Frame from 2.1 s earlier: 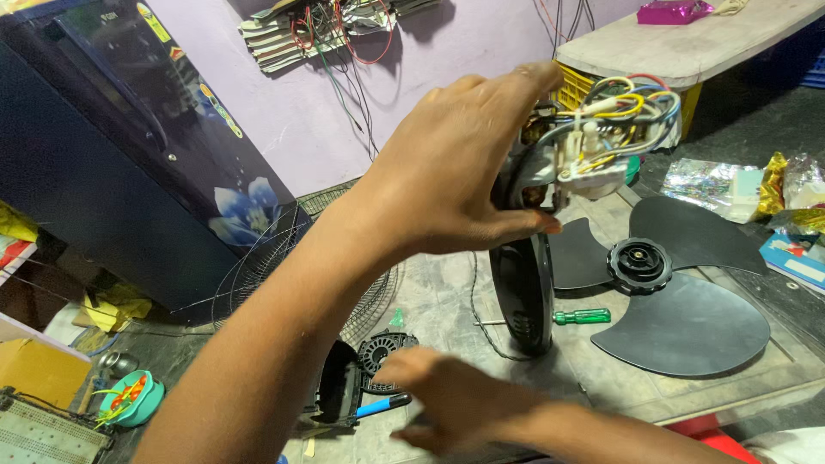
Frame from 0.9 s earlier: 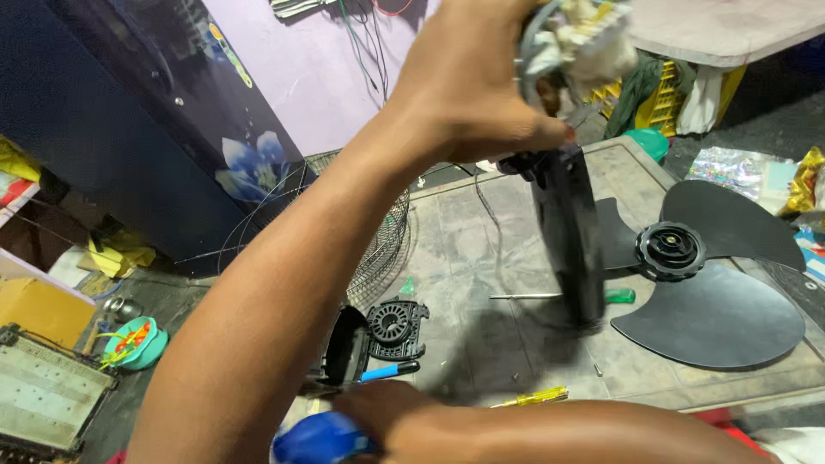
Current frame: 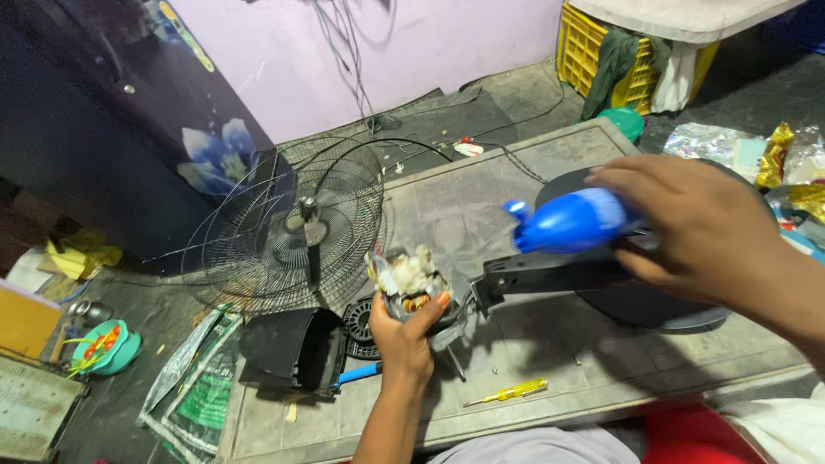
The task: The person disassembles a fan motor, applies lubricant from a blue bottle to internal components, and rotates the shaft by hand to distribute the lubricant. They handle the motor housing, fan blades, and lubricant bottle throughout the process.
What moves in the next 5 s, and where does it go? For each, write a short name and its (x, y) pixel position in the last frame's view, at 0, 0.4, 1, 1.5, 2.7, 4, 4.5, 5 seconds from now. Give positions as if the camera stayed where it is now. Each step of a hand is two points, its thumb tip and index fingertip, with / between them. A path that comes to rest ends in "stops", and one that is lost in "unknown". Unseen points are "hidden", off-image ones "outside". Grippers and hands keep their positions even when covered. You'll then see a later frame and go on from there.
fan motor with black stand column: (419, 299) (427, 299) (423, 299) (429, 301) (425, 296) (363, 247) (390, 100) (438, 103)
blue lubricant bottle: (583, 220) (497, 225) (465, 224) (495, 196) (464, 235) (516, 374) (426, 348) (428, 340)
left hand: (443, 296)/(414, 271) (439, 297)/(413, 272) (440, 297)/(413, 275) (447, 302)/(419, 274) (450, 296)/(417, 271) (409, 269)/(333, 160) (409, 153)/(406, 39) (429, 161)/(476, 29)
right hand: (623, 253)/(603, 177) (540, 230)/(508, 196) (508, 215)/(476, 193) (516, 229)/(496, 180) (506, 229)/(470, 206) (530, 417)/(498, 356) (433, 379)/(431, 332) (424, 381)/(426, 328)

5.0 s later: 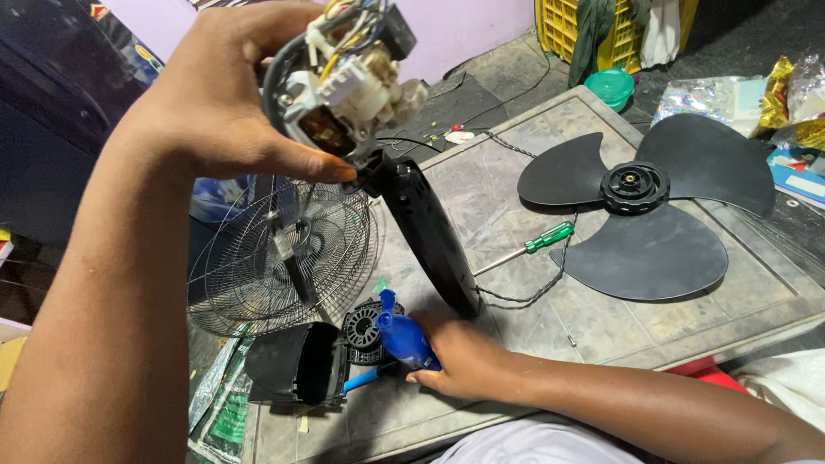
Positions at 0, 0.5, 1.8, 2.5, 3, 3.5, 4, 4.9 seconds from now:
fan motor with black stand column: (330, 116) (351, 86) (365, 73) (369, 79) (358, 78) (374, 82) (375, 80) (366, 79)
left hand: (337, 175)/(350, 33) (360, 150)/(366, 39) (370, 132)/(370, 5) (372, 142)/outside (370, 136)/(363, 19) (380, 142)/(378, 5) (379, 140)/(375, 5) (371, 134)/(358, 14)
right hand: (408, 382)/(407, 327) (464, 174)/(497, 122) (421, 95)/(460, 58) (411, 99)/(460, 56) (451, 92)/(437, 51) (477, 45)/(429, 72) (431, 105)/(451, 65) (455, 67)/(425, 63)

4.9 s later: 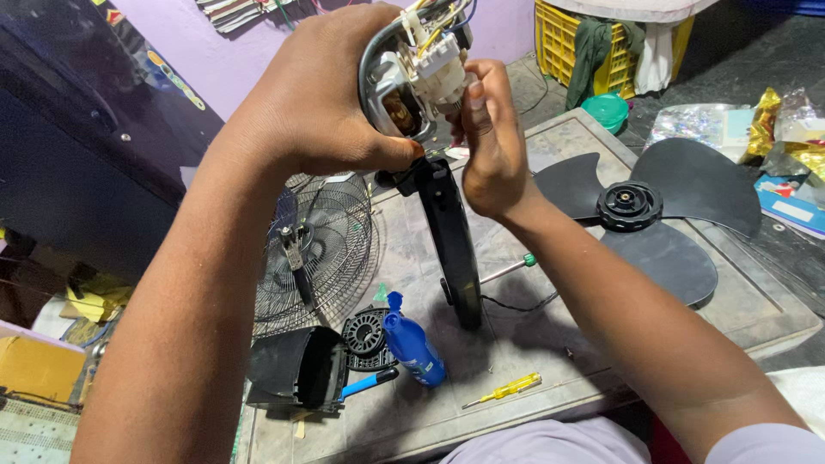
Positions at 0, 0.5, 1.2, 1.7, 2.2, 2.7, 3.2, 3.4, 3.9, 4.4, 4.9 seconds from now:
left hand: (405, 146)/(403, 40) (398, 149)/(394, 49) (410, 155)/(412, 5) (407, 159)/(404, 12) (419, 148)/(419, 2) (414, 148)/(413, 5) (424, 142)/outside (421, 148)/(394, 6) (409, 147)/(396, 6) (410, 142)/(397, 14) (407, 138)/(392, 9)
right hand: (487, 91)/(455, 85) (477, 82)/(447, 79) (494, 77)/(437, 110) (481, 82)/(429, 110) (490, 82)/(441, 95) (478, 81)/(445, 101) (490, 65)/(456, 97) (479, 86)/(449, 104) (469, 94)/(438, 104) (501, 240)/(514, 218) (415, 402)/(422, 333)

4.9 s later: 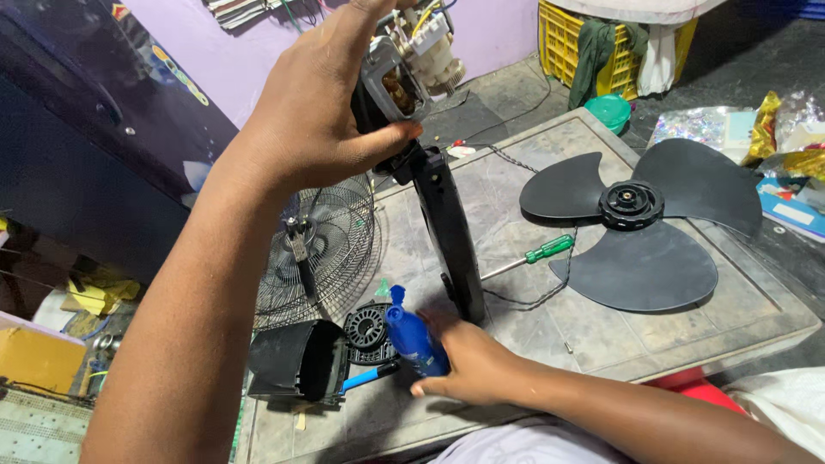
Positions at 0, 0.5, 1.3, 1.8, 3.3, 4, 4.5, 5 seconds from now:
fan motor with black stand column: (398, 84) (382, 97) (335, 256) (410, 344) stops
blue lubricant bottle: (416, 344) (450, 323) (661, 223) (580, 276) (432, 267) stops
left hand: (408, 129)/outside (393, 155)/outside (396, 261)/(285, 217) (423, 331)/(422, 327) (405, 344)/(406, 331) stops
right hand: (413, 394)/(420, 326) (460, 364)/(436, 304) (655, 280)/(650, 208) (615, 313)/(574, 241) (462, 255)/(433, 241) stops

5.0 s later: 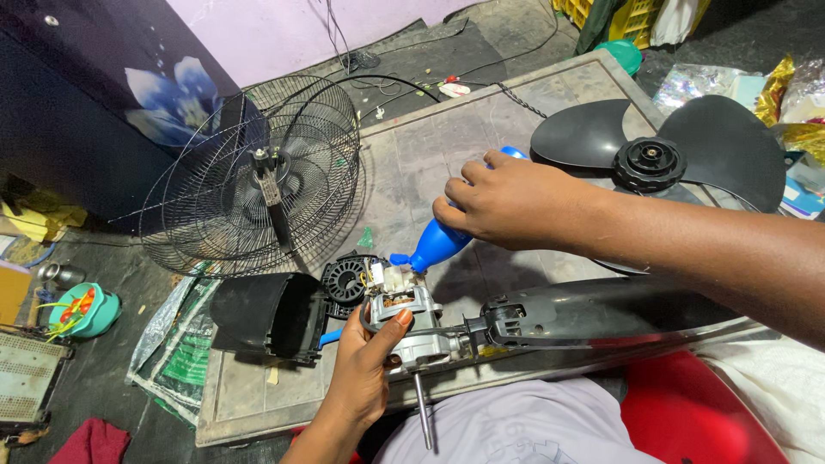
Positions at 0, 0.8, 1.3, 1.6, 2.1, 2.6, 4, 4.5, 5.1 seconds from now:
fan motor with black stand column: (406, 321) (405, 320) (408, 323) (404, 320) (390, 329) (420, 375) (418, 306) (420, 298) (424, 302)
blue lubricant bottle: (449, 232) (443, 209) (440, 177) (449, 187) (470, 191) stops
left hand: (402, 315)/(399, 302) (402, 316)/(399, 300) (406, 321)/(399, 301) (397, 323)/(396, 302) (348, 314)/(387, 300) (384, 333)/(424, 311) (374, 218)/(311, 197) (387, 228)/(349, 215) (408, 236)/(388, 237)
right hand: (479, 223)/(447, 205) (468, 242)/(446, 198) (433, 200)/(435, 156) (448, 218)/(468, 164) (628, 310)/(640, 201) (476, 357)/(429, 232) (457, 275)/(450, 241) (447, 275)/(452, 248) (454, 281)/(457, 258)

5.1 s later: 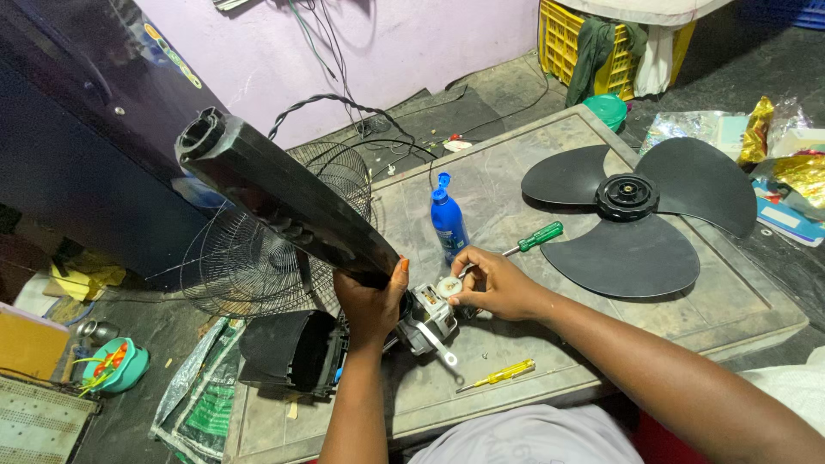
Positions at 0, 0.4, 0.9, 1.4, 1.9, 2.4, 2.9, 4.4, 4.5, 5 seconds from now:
left hand: (410, 262)/(392, 263) (406, 272)/(391, 263) (411, 273)/(396, 269) (405, 271)/(395, 272) (406, 272)/(395, 272) (404, 269)/(376, 256) (399, 272)/(385, 273) (408, 292)/(388, 264) (408, 295)/(388, 264) (405, 309)/(386, 269)
right hand: (455, 302)/(458, 281) (458, 314)/(444, 265) (456, 323)/(440, 273) (454, 309)/(445, 276) (448, 307)/(455, 282) (447, 303)/(446, 277) (446, 308)/(447, 281) (451, 298)/(436, 300) (451, 302)/(432, 303) (450, 319)/(430, 306)

